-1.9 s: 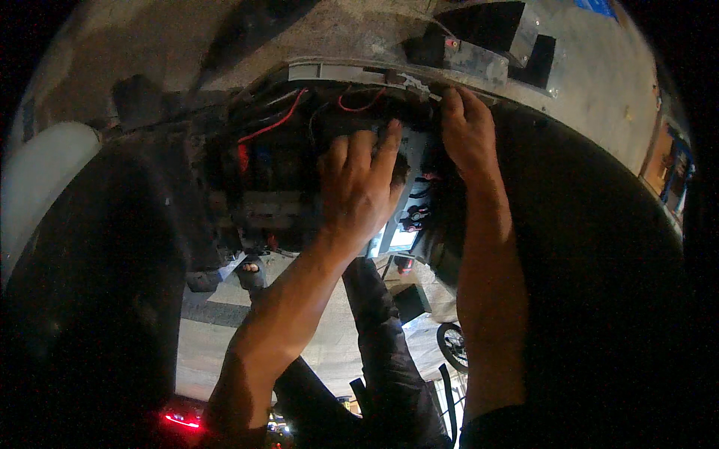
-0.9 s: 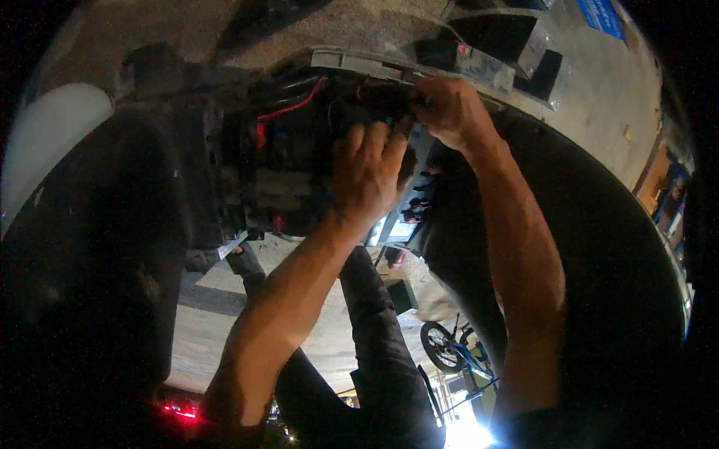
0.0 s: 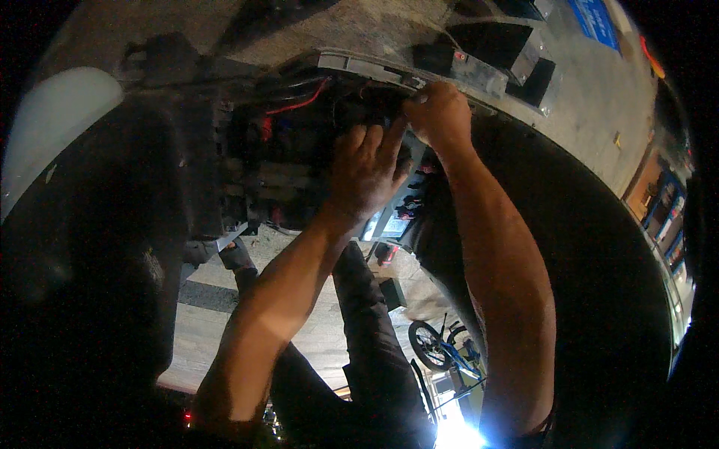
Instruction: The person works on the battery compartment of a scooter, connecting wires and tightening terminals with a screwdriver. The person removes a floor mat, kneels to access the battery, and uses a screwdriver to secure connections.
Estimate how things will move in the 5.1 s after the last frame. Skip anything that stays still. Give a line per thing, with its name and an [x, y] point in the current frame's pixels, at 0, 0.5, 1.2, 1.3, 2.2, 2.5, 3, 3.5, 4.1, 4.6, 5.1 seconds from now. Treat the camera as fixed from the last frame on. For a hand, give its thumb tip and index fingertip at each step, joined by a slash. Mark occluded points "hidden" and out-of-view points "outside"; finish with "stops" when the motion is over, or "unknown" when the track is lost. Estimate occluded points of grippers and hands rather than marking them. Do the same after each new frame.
left hand: [405, 164]/[404, 118] [405, 163]/[400, 125] [306, 129]/[336, 114] [303, 134]/[331, 115] [276, 135]/[256, 101] [279, 136]/[256, 104] [283, 132]/[256, 109] [282, 128]/[257, 102] [284, 138]/[263, 110] [282, 136]/[261, 112] [279, 132]/[252, 104]
right hand: [408, 105]/[420, 101] [400, 102]/[411, 95] [370, 157]/[369, 125] [359, 156]/[359, 126] [284, 85]/[279, 75] [296, 83]/[295, 72] [280, 87]/[278, 77] [291, 78]/[300, 73] [290, 91]/[298, 81] [278, 90]/[285, 83] [305, 60]/[310, 47]

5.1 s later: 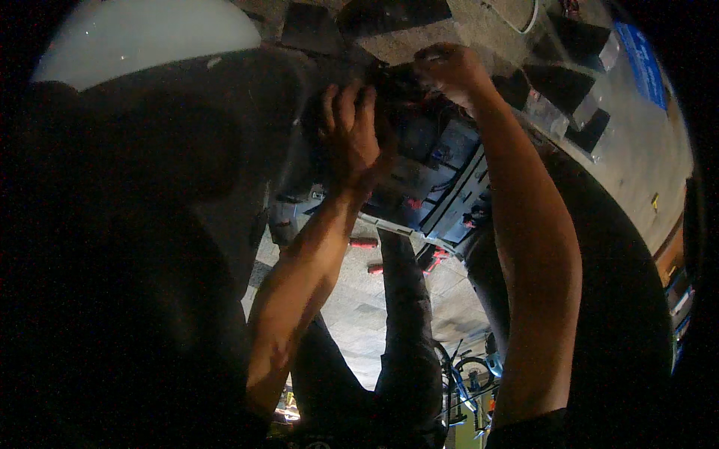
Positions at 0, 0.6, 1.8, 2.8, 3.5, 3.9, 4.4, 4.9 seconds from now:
short T-handle socket wrench: hidden [414, 293] [414, 253] [393, 283] [384, 281] stops
left hand: [391, 121]/[372, 90] [312, 279]/[314, 262] [332, 282]/[332, 274] [308, 266]/[306, 263] [355, 306]/[352, 297] [457, 342]/[453, 335] [530, 347]/[530, 336] [554, 385]/[555, 379]
right hand: [417, 66]/[419, 57] [461, 276]/[468, 262] [399, 272]/[406, 273] [373, 303]/[374, 304] [388, 325]/[391, 320] [408, 386]/[411, 381] [498, 408]/[499, 403] [543, 404]/[543, 401]

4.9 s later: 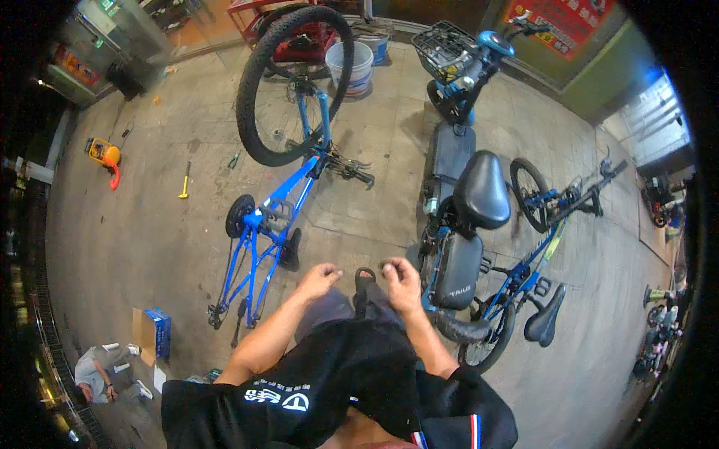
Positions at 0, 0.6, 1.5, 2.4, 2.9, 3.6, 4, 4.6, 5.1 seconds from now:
long black T-handle socket wrench: hidden hidden outside outside outside [150, 243] [246, 433] outside outside
left hand: [341, 273]/[338, 273] [262, 55]/[264, 55] [288, 74]/[273, 92] [328, 26]/[299, 36] [297, 70]/[263, 69] [398, 326]/[400, 327] [385, 409]/[386, 404] outside outside
right hand: [385, 266]/[385, 263] [395, 11]/[393, 11] outside outside unknown

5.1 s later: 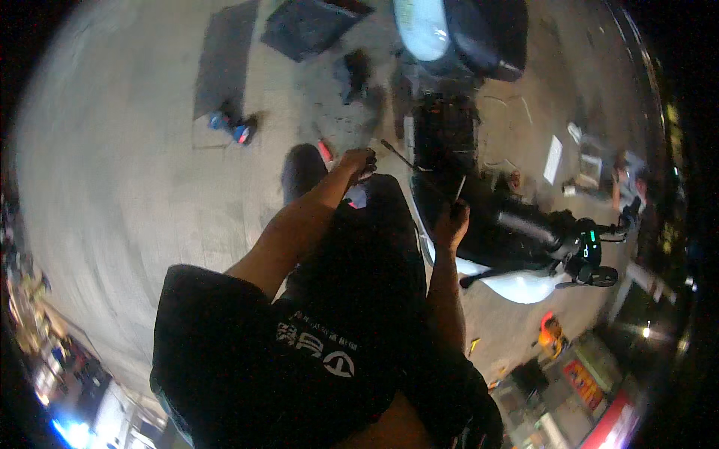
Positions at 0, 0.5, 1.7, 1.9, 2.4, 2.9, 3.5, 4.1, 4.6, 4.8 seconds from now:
long black T-handle socket wrench: [421, 177] [472, 166] [475, 130] [473, 128] [478, 143] [473, 150] [465, 144] [468, 144] [467, 143] [472, 148]
left hand: [377, 162]/[381, 165] [447, 134]/[449, 137] [454, 126]/[455, 130] [452, 127]/[455, 130] [475, 146]/[472, 137] [469, 150]/[465, 145] [441, 146]/[442, 122] [435, 143]/[444, 127] [437, 143]/[443, 128] [450, 136]/[455, 146]
right hand: [453, 210]/[458, 209] [478, 187]/[489, 181] [504, 140]/[505, 129] [496, 130]/[495, 123] [491, 143]/[493, 148] [480, 169]/[482, 150] [487, 164]/[491, 168] [495, 167]/[499, 167] [495, 162]/[500, 163] [488, 143]/[492, 146]

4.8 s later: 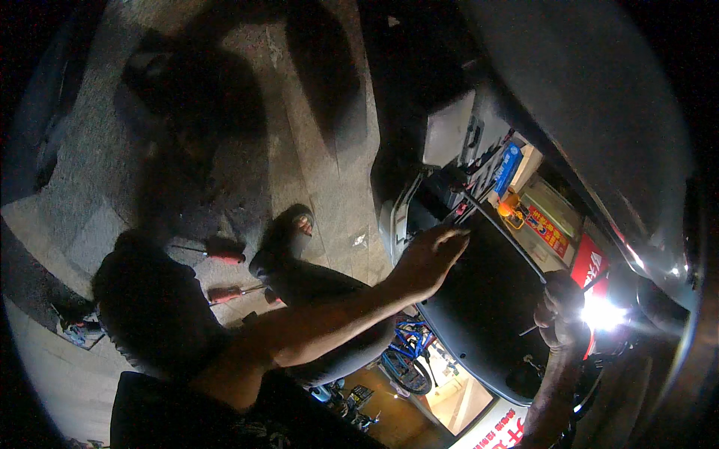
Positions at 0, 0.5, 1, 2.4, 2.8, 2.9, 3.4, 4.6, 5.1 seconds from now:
long black T-handle socket wrench: [498, 228] [520, 229] [506, 223] [513, 221] [503, 207] [503, 203] [496, 199] [496, 213] [518, 203]
left hand: [464, 237]/[464, 235] [497, 191]/[505, 200] [492, 194]/[494, 202] [489, 169]/[487, 179] [450, 166]/[452, 179] [450, 174]/[451, 185] [457, 163]/[453, 171] [474, 171]/[478, 178] [470, 168]/[470, 162]
right hand: [550, 284]/[554, 285] [542, 309]/[560, 276] [549, 269]/[542, 243] [544, 290]/[557, 261] [551, 263]/[557, 236] [556, 278]/[569, 248] [553, 291]/[577, 266] [544, 268]/[554, 239] [567, 268]/[574, 237]

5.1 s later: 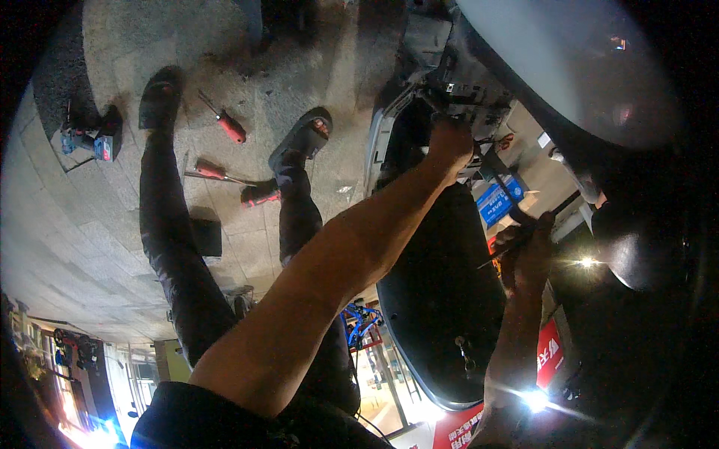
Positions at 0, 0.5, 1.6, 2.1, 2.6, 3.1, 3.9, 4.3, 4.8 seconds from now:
long black T-handle socket wrench: [494, 175] [489, 165] [417, 240] [407, 246] [414, 242] [413, 245] [416, 240] stops
left hand: [465, 143]/[467, 141] [463, 122]/[467, 129] [412, 198]/[415, 206] [408, 200]/[411, 209] [412, 208]/[413, 204] [414, 210]/[410, 202] [413, 220]/[410, 212] [418, 210]/[418, 201] [419, 203]/[417, 196]
right hand: [524, 235]/[539, 216] [534, 215]/[506, 230] [433, 278]/[433, 268] [404, 280]/[409, 264] [420, 274]/[424, 266] [421, 296]/[431, 288] [423, 294]/[434, 277] [416, 287]/[425, 271] [420, 274]/[432, 262]

